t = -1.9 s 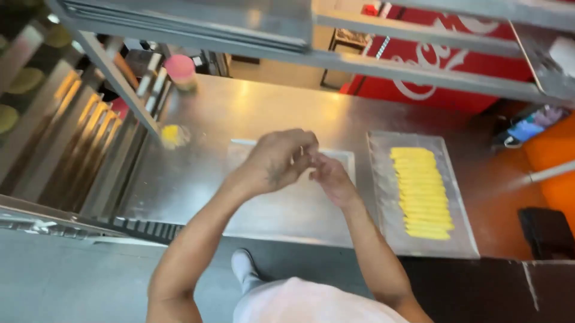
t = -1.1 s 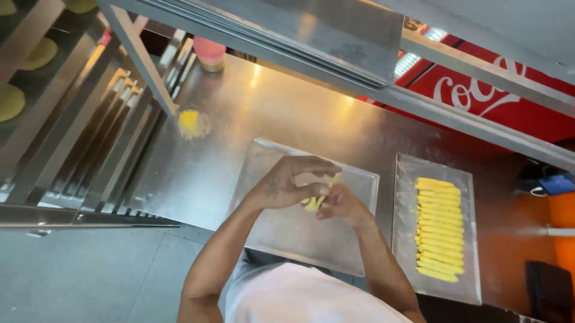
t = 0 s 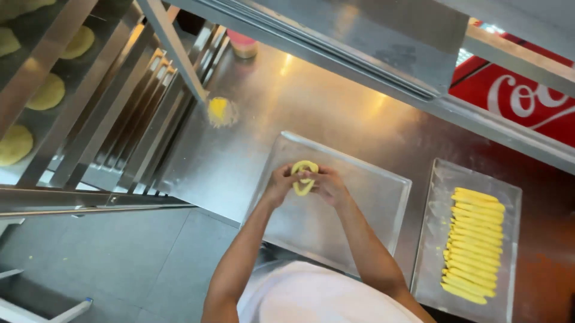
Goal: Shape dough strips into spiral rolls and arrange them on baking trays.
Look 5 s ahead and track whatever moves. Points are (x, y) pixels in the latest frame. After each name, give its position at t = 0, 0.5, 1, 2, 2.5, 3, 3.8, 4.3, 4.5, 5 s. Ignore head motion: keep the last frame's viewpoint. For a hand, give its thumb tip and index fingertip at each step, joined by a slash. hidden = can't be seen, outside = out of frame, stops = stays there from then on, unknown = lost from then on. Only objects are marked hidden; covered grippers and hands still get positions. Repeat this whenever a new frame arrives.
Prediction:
yellow dough strip: (304, 177) (295, 158) (293, 158) (295, 153) (298, 160) (298, 161) (296, 160) (291, 158) (292, 156) (302, 163)
left hand: (306, 174)/(303, 169) (297, 155)/(297, 148) (288, 153)/(287, 139) (284, 163)/(290, 154) (295, 159)/(293, 158) (294, 156)/(296, 154) (293, 154)/(301, 151) (284, 153)/(288, 146) (287, 171)/(287, 153) (298, 161)/(303, 140)
right hand: (302, 173)/(303, 170) (296, 160)/(300, 156) (307, 172)/(315, 162) (296, 180)/(302, 155) (331, 189)/(333, 182) (325, 194)/(326, 188) (332, 198)/(331, 192) (293, 177)/(296, 157) (290, 182)/(296, 161) (341, 215)/(349, 201)

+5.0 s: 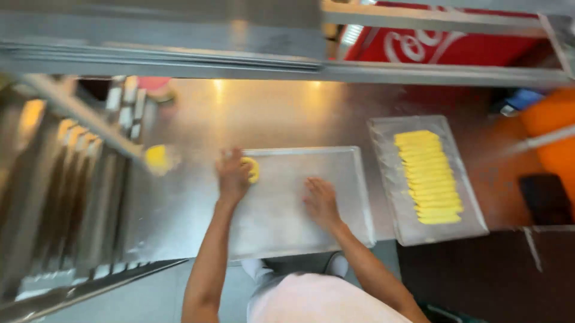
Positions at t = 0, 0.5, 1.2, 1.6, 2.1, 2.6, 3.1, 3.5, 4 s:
yellow dough strip: (439, 220) (439, 211) (443, 235) (330, 245) (313, 231) (324, 255) (305, 235) (359, 257) (328, 222)
left hand: (246, 170)/(240, 149) (413, 214)/(410, 203) (402, 244)/(390, 212) (316, 245)/(316, 231) (269, 232)/(265, 222) (287, 251)/(284, 232) (269, 251)/(267, 241) (289, 260)/(300, 250) (300, 234)/(313, 225)
right hand: (304, 198)/(305, 182) (452, 209)/(458, 201) (436, 232)/(430, 222) (351, 240)/(346, 231) (358, 213)/(357, 204) (351, 232)/(344, 219) (343, 235)/(341, 229) (395, 234)/(387, 221) (356, 236)/(349, 230)

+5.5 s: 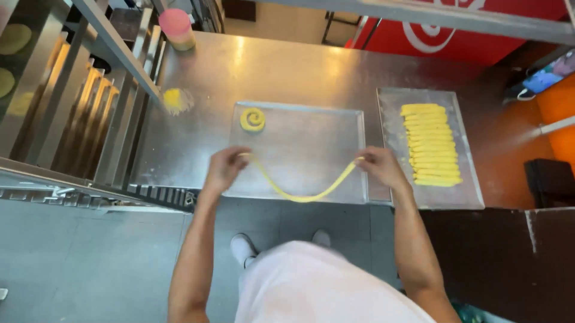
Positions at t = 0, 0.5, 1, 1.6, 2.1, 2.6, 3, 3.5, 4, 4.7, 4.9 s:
yellow dough strip: (304, 198) (302, 156) (300, 166) (282, 160) (306, 192) (241, 128) (237, 158) (266, 155) (253, 149) (249, 147) (248, 146)
left hand: (247, 159)/(250, 149) (206, 157)/(206, 157) (228, 141)/(225, 137) (210, 120)/(209, 116) (305, 105)/(302, 105) (222, 125)/(222, 120) (231, 140)/(236, 155) (257, 152)/(262, 154) (254, 145)/(251, 140) (239, 154)/(241, 141) (239, 147)/(241, 134)
right hand: (355, 163)/(354, 155) (398, 159)/(399, 157) (371, 160)/(370, 157) (355, 163)/(355, 161) (340, 179)/(318, 157) (258, 130)/(252, 127) (239, 172)/(240, 161) (263, 155)/(263, 149) (255, 154)/(259, 148) (252, 151)/(256, 135) (252, 151)/(257, 133)

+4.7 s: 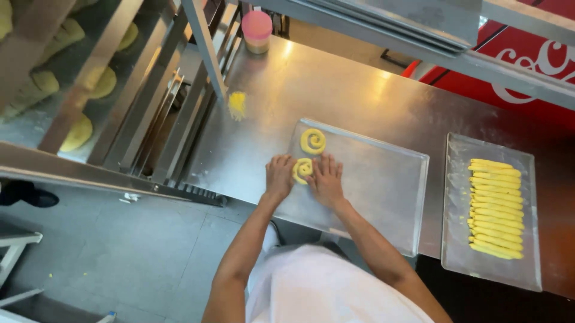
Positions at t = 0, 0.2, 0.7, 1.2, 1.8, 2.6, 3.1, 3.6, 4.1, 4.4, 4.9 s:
yellow dough strip: (494, 251) (494, 251) (494, 251) (494, 251) (496, 254) (486, 247) (502, 250) (373, 220) (394, 211) (390, 202) (387, 233)
left hand: (292, 176)/(297, 163) (293, 167)/(297, 155) (298, 177)/(303, 167) (428, 225)/(424, 219) (459, 246)/(458, 228) (396, 249)/(392, 237) (424, 259)/(420, 238) (361, 223)/(361, 212) (364, 213)/(363, 200) (342, 207)/(343, 198) (319, 227)/(324, 221)
right hand: (306, 176)/(313, 160) (305, 175)/(314, 158) (317, 198)/(321, 177) (512, 265)/(521, 259) (508, 247)/(516, 243) (511, 260)/(531, 253) (500, 256)/(501, 247) (399, 227)/(395, 215) (440, 218)/(439, 210) (449, 209)/(449, 201) (463, 229)/(460, 219)

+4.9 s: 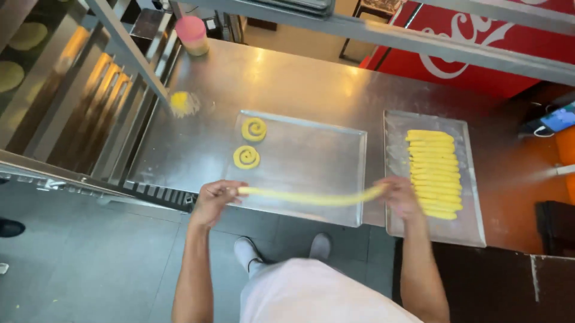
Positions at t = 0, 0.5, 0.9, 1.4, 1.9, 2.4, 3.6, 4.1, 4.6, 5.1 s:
yellow dough strip: (311, 199) (329, 116) (312, 223) (303, 169) (304, 184) (291, 154) (221, 189) (252, 185) (245, 185) (243, 183)
left hand: (238, 197)/(243, 191) (258, 165)/(267, 151) (252, 186)/(254, 179) (212, 181)/(211, 182) (199, 191)/(201, 189) (200, 151)/(197, 141) (211, 169)/(222, 181) (249, 182)/(250, 181) (245, 179)/(242, 173) (235, 188)/(237, 177)
right hand: (383, 186)/(380, 178) (399, 164)/(399, 150) (364, 186)/(361, 180) (396, 178)/(396, 178) (413, 177)/(414, 172) (384, 155)/(385, 149) (212, 212)/(213, 195) (247, 186)/(249, 179) (248, 193)/(252, 184) (250, 196)/(251, 174)

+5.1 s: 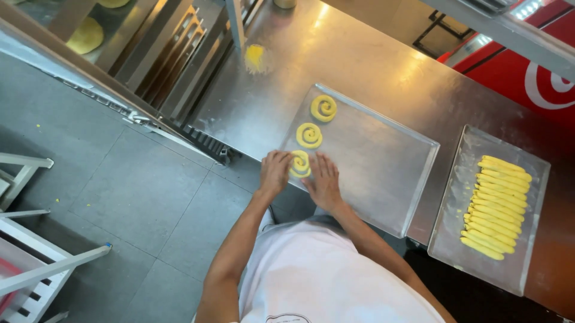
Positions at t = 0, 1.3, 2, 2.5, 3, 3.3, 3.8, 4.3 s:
yellow dough strip: (299, 164) (309, 172) stops
yellow dough strip: (482, 249) (482, 249) (505, 263) (499, 267) (526, 279) outside outside outside
left hand: (289, 166)/(294, 156) (448, 243)/(446, 234) (486, 252)/(493, 249) (487, 251)/(502, 253) (483, 243)/(488, 240) (549, 283)/(561, 280) (546, 278)/(560, 274) (531, 260)/(541, 260)
right hand: (304, 180)/(312, 158) (501, 268)/(513, 264) (524, 276)/(523, 267) (497, 287)/(503, 281) (573, 319)/(573, 310) outside outside outside

